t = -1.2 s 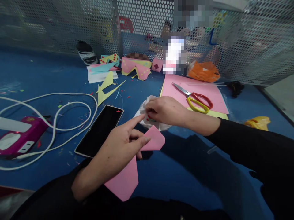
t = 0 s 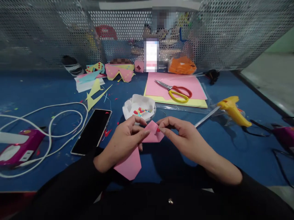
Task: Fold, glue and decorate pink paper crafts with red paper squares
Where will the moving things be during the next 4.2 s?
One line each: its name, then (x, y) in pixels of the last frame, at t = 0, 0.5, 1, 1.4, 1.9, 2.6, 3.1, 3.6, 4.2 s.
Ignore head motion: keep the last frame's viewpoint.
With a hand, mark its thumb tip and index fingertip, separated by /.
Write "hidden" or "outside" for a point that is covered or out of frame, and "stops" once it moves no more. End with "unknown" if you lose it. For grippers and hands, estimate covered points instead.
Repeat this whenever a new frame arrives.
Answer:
folded pink paper craft: (134, 155) (136, 154) (134, 163) (133, 157) (135, 158) (134, 160) (133, 163) stops
small red paper square: (158, 130) (156, 132) (150, 136) (151, 134) (151, 135) (156, 137) stops
left hand: (152, 129)/(146, 126) (150, 134)/(150, 134) (151, 138)/(151, 141) (152, 135)/(151, 137) (152, 137)/(152, 137) (156, 135)/(153, 137) (157, 138)/(155, 140) (157, 139)/(155, 142) (158, 139)/(155, 144)
right hand: (161, 129)/(159, 132) (161, 131)/(158, 135) (157, 134)/(152, 136) (157, 133)/(154, 133) (157, 135)/(156, 137) (160, 135)/(160, 142) stops

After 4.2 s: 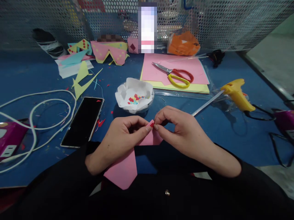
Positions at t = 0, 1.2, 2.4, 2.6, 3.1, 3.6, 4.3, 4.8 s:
folded pink paper craft: (130, 156) (131, 154) (126, 158) (125, 157) (126, 154) (123, 150) (121, 149) (123, 145)
yellow hot glue gun: (237, 92) (237, 92) (237, 92) (237, 92) (237, 92) (237, 92) (262, 78) (190, 141)
small red paper square: (152, 125) (151, 120) hidden hidden (148, 122) (140, 113) (137, 111) (135, 108)
left hand: (156, 127)/(153, 133) (152, 125)/(154, 124) (152, 122)/(147, 129) (149, 119)/(146, 131) (154, 128)/(148, 134) (146, 123)/(142, 130) (141, 120)/(144, 124) (137, 116)/(141, 123)
right hand: (158, 125)/(158, 130) (155, 120)/(153, 119) (154, 127)/(151, 121) (155, 126)/(151, 120) (157, 124)/(154, 116) (230, 83)/(234, 70) (242, 89)/(266, 93) (172, 146)/(166, 137)

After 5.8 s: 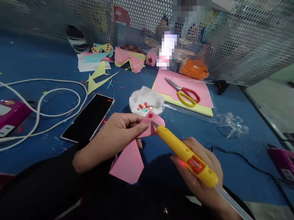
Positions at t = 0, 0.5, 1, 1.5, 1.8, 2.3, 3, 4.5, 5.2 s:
folded pink paper craft: (132, 147) (132, 147) (132, 148) (132, 147) (132, 147) (132, 146) (131, 147) (127, 152) (124, 158)
yellow hot glue gun: (187, 156) (188, 157) (188, 156) (189, 156) (188, 155) (186, 156) (240, 125) (240, 120) (240, 120)
small red paper square: (150, 116) (150, 115) (151, 115) (150, 115) (150, 115) (149, 115) (149, 114) (151, 123) (151, 126)
left hand: (152, 124)/(151, 124) (152, 124)/(154, 125) (153, 124)/(155, 128) (153, 123)/(154, 124) (153, 123)/(152, 125) (152, 122)/(151, 127) (153, 123)/(148, 121) (148, 127)/(152, 131) (142, 129)/(150, 132)
right hand: (171, 154)/(177, 155) (170, 153)/(177, 156) (171, 153)/(177, 157) (171, 153)/(177, 155) (173, 152)/(177, 154) (172, 154)/(177, 156) (232, 135)/(215, 125) (157, 100)/(151, 103) (143, 106)/(140, 109)

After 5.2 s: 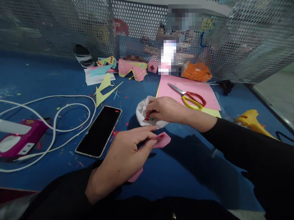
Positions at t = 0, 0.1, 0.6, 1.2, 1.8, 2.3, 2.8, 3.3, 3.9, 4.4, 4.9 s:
folded pink paper craft: (139, 170) (139, 171) (139, 170) (139, 170) (139, 169) (139, 168) (141, 160) (151, 160) (156, 160) (159, 166) (159, 167)
small red paper square: (162, 136) (162, 136) (161, 135) (161, 135) (161, 134) (161, 134) (158, 126) (171, 125) (172, 124) (172, 125) (173, 126)
small red paper square: hidden hidden hidden hidden hidden (148, 111) (166, 106) (180, 141) (184, 135) (177, 141) (174, 142)
left hand: (153, 140)/(162, 142) (153, 140)/(161, 142) (154, 139)/(161, 140) (153, 138)/(160, 140) (154, 137)/(160, 139) (155, 138)/(161, 138) (157, 133)/(159, 132) (170, 134)/(168, 121) (173, 142)/(170, 143) (174, 143)/(173, 141) (174, 145)/(173, 144)
right hand: (151, 115)/(147, 117) (150, 115)/(147, 118) (149, 115)/(147, 117) (151, 113)/(147, 115) (153, 111)/(145, 115) (153, 110)/(146, 112) (166, 106)/(165, 103) (183, 140)/(179, 131) (186, 135)/(185, 135) (181, 140)/(179, 141) (178, 141)/(178, 141)

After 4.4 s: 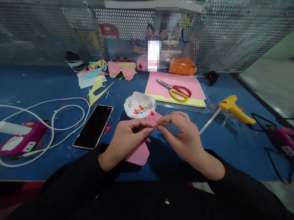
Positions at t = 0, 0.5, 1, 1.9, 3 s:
small red paper square: (153, 114) (154, 115) (150, 111) (153, 114) (152, 122)

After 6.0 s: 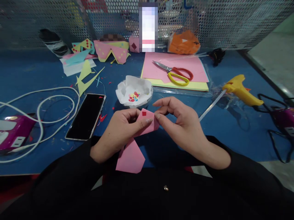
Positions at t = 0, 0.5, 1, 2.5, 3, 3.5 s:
folded pink paper craft: (132, 144) (131, 145) (134, 142) (128, 129) stops
yellow hot glue gun: (240, 89) (240, 89) (240, 89) hidden (189, 127) (183, 130)
small red paper square: (144, 113) (143, 114) (146, 107) (132, 94) (131, 94) (134, 94)
small red paper square: (148, 118) (149, 116) (149, 113) (138, 100) stops
left hand: (153, 118)/(149, 123) (152, 117)/(147, 124) (154, 120)/(152, 120) (144, 107)/(142, 108) (141, 106)/(142, 110) (142, 106)/(143, 111)

